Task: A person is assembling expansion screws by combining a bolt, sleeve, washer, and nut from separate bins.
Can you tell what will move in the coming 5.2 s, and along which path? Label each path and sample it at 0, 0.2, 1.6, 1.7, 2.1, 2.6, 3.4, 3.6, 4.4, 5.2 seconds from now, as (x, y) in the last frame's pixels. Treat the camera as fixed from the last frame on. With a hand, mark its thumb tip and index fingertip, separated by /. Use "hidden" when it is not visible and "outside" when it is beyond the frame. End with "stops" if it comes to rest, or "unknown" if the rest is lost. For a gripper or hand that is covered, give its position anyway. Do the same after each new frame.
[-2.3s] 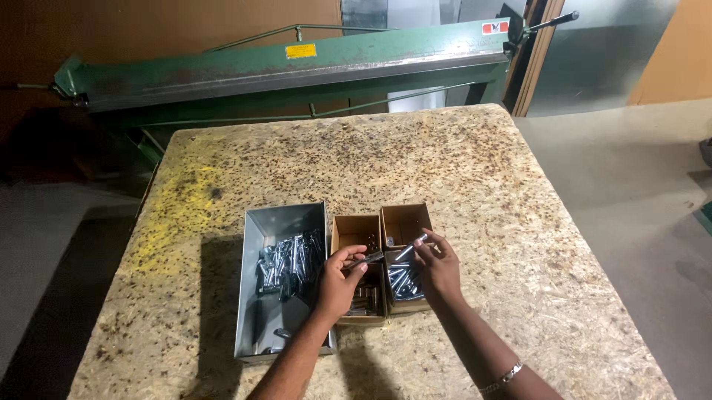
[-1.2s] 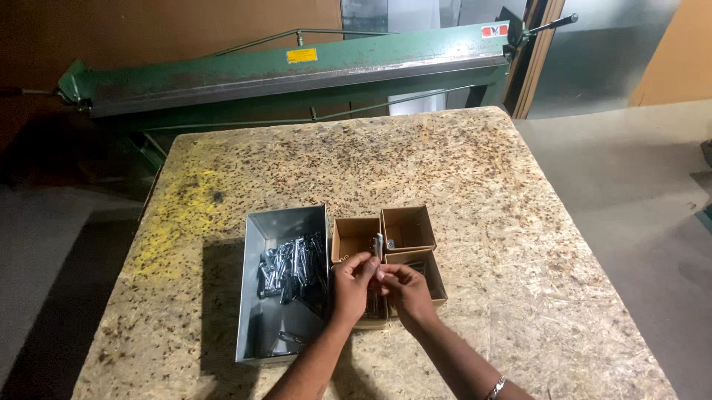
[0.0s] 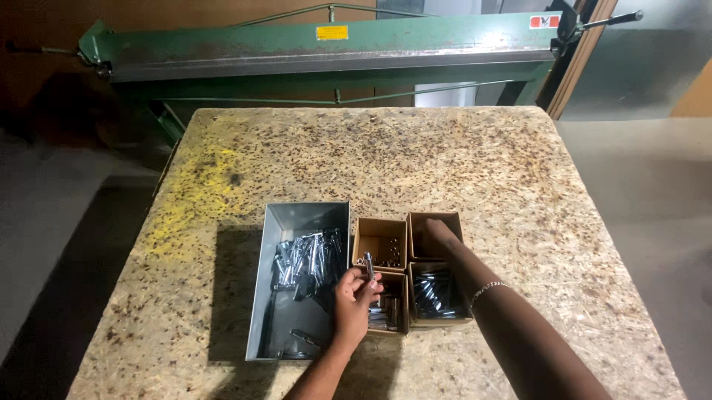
silver metal sleeve: (369, 268) (372, 268) (358, 269) (358, 271) (359, 273) (360, 271) (395, 280) (396, 281) (385, 286) (392, 281)
round metal washer: hidden hidden (358, 257) (358, 258) (359, 260) (360, 258) (403, 272) (404, 272) (391, 277) (402, 272)
small hex nut: hidden hidden hidden hidden hidden hidden (416, 273) (414, 274) (393, 279) (407, 276)
left hand: (374, 280)/(372, 274) (377, 280)/(375, 274) (362, 277)/(362, 268) (360, 278)/(360, 269) (362, 279)/(362, 270) (365, 279)/(364, 270) (392, 295)/(387, 289) (391, 287)/(398, 279) (387, 295)/(389, 289) (390, 287)/(386, 286)
right hand: (418, 239)/(413, 241) (425, 233)/(420, 235) (366, 247)/(374, 252) (365, 248)/(372, 249) (375, 257)/(382, 254) (370, 248)/(371, 253) (420, 271)/(415, 265) (415, 276)/(410, 270) (395, 284)/(387, 280) (408, 280)/(410, 274)

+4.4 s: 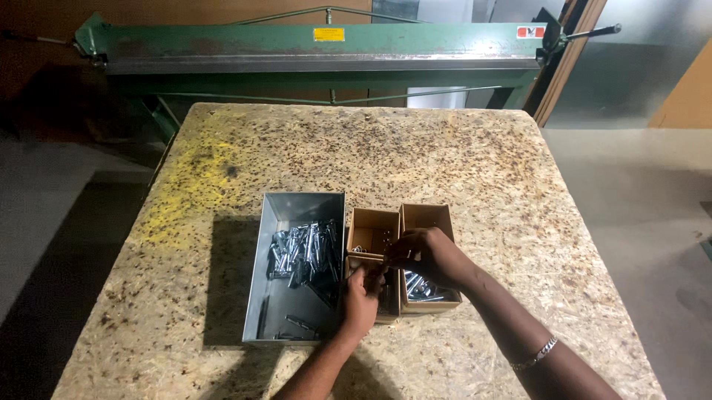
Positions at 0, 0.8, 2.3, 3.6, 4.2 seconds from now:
silver metal sleeve: (379, 271) (385, 269) (382, 266) (299, 246) (292, 254)
left hand: (380, 281)/(383, 274) (383, 275)/(379, 274) (382, 268)/(382, 267) (307, 251)/(312, 246) (292, 255)/(294, 253)
right hand: (390, 264)/(383, 260) (402, 260)/(404, 256) (408, 258)/(406, 251) (405, 265)/(403, 247) (429, 280)/(423, 272)

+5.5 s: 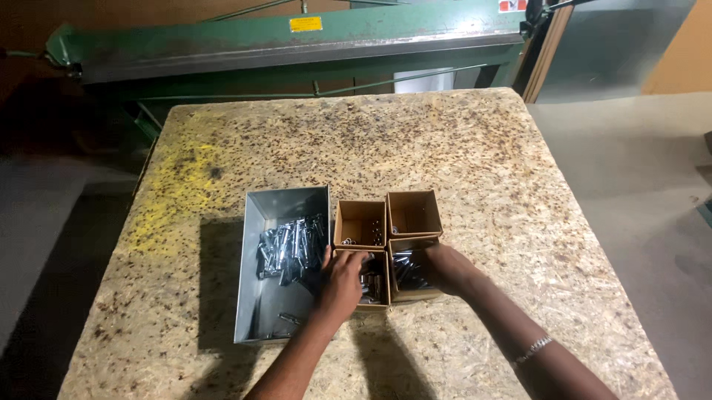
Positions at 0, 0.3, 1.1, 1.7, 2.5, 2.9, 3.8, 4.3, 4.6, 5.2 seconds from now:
silver metal sleeve: hidden hidden (353, 244) (366, 244) (356, 252) (350, 245) (357, 257) (357, 269) (355, 267) (323, 253)
silver threaded bolt: hidden hidden (396, 249) (381, 258) (354, 244) (347, 238) (361, 249) (362, 262) (361, 257) (328, 244)
round metal washer: hidden hidden hidden hidden hidden hidden (372, 231) (363, 259) (361, 257) (328, 244)
left hand: (356, 270)/(367, 257) (359, 267)/(370, 254) (349, 240)/(340, 235) (371, 250)/(366, 242) (361, 260)/(359, 254) (356, 256)/(356, 249) (361, 265)/(365, 258) (359, 283)/(366, 268) (356, 272)/(361, 267) (330, 257)/(332, 246)
right hand: (419, 269)/(419, 272) (416, 271)/(417, 277) (417, 254)/(414, 253) (385, 267)/(385, 265) (400, 227)/(393, 217) (408, 230)/(411, 227) (385, 227)/(379, 227) (369, 254)/(367, 254) (369, 230)/(371, 241) (350, 236)/(351, 238)

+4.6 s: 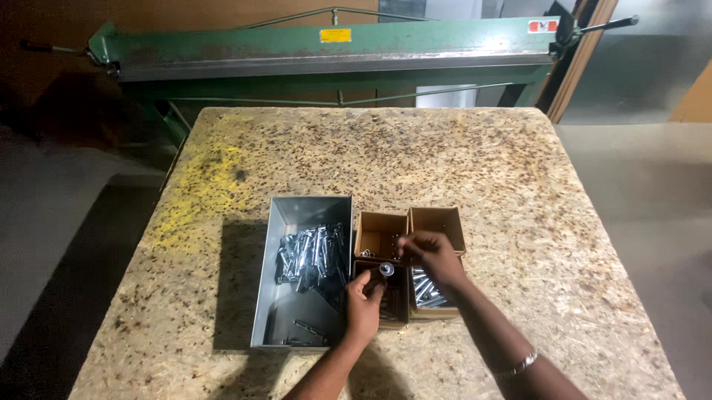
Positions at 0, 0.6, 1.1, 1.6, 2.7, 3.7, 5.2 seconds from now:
silver metal sleeve: (379, 279) (350, 262) (355, 263) (389, 266) (389, 275) (378, 275) (316, 237)
silver threaded bolt: (386, 269) (355, 253) (361, 253) (394, 258) hidden hidden hidden
round metal washer: (386, 269) (355, 253) (361, 253) (395, 256) hidden hidden hidden
small hex nut: hidden hidden hidden (403, 253) (395, 263) (395, 265) hidden
left hand: (381, 284)/(386, 279) (357, 267)/(359, 256) (362, 266)/(365, 258) (391, 268)/(392, 257) (355, 272)/(369, 266) (354, 270)/(362, 270) (328, 253)/(326, 244)
right hand: (398, 243)/(400, 255) (373, 246)/(374, 248) (367, 240)/(370, 245) (405, 264)/(403, 252) (396, 272)/(396, 265) (402, 274)/(397, 257) (412, 279)/(413, 263)

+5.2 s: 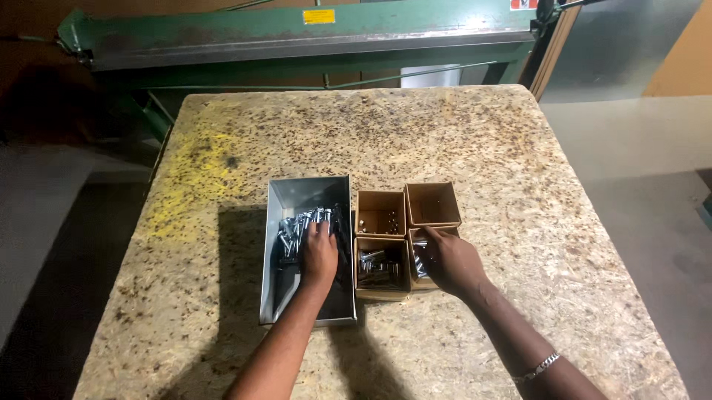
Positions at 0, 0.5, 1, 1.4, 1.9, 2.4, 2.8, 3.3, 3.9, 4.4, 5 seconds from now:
silver metal sleeve: hidden hidden hidden (380, 251) (367, 247) (364, 247) (365, 244) (350, 241) (354, 244) (353, 240) (369, 238)
left hand: (331, 237)/(329, 227) (371, 259)/(375, 252) (378, 267)/(380, 276) (383, 256)/(387, 250) (361, 244)/(363, 235) (367, 249)/(361, 233) (369, 248)/(362, 233) (354, 242)/(346, 229) (358, 245)/(350, 232) (357, 243)/(350, 230) (372, 240)/(365, 232)
right hand: (419, 254)/(418, 240) (438, 254)/(435, 256) (429, 265)/(425, 265) (436, 230)/(432, 240) (437, 250)/(434, 239) (437, 242)/(437, 237) (448, 241)/(446, 233) (407, 243)/(407, 229) (430, 261)/(425, 265) (442, 251)/(434, 244) (425, 239)/(428, 226)

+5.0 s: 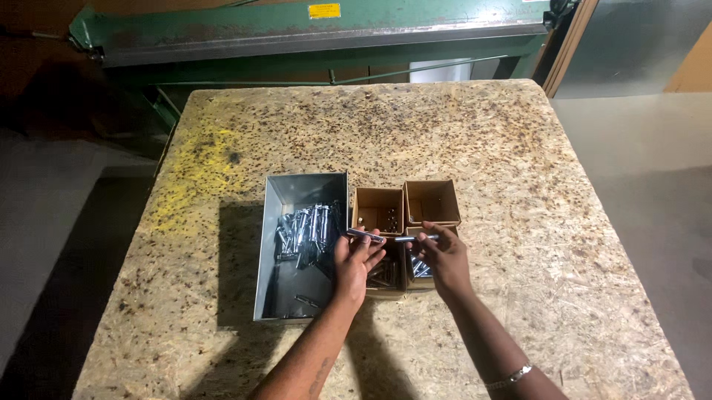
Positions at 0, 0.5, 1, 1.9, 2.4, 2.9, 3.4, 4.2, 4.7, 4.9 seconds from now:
silver metal sleeve: (366, 236) (373, 237) (368, 236) (366, 237) (365, 237) (372, 250) (373, 251) (369, 257) (376, 252) (373, 251)
silver threaded bolt: (415, 238) (412, 241) (377, 243) (363, 226) (361, 227) (376, 239) stops
round metal washer: hidden hidden hidden hidden hidden (378, 225) (378, 238) (374, 245) (380, 241) (378, 240)
small hex nut: hidden hidden hidden hidden hidden hidden hidden hidden (387, 210) (378, 232)
left hand: (368, 237)/(362, 229) (373, 236)/(362, 228) (381, 240)/(380, 233) (376, 244)/(372, 234) (374, 246)/(372, 236) (381, 248)/(379, 244) (380, 255)/(383, 250) (379, 256)/(382, 251) (377, 253)/(382, 252) (381, 250)/(380, 246)
right hand: (422, 237)/(426, 224) (406, 239)/(410, 230) (400, 228)/(374, 226) (414, 218)/(419, 214) (417, 207)/(416, 206) (386, 220)/(384, 217) (386, 219)/(385, 220) (366, 218)/(372, 220) (386, 223)/(379, 214) (379, 237)/(373, 234)

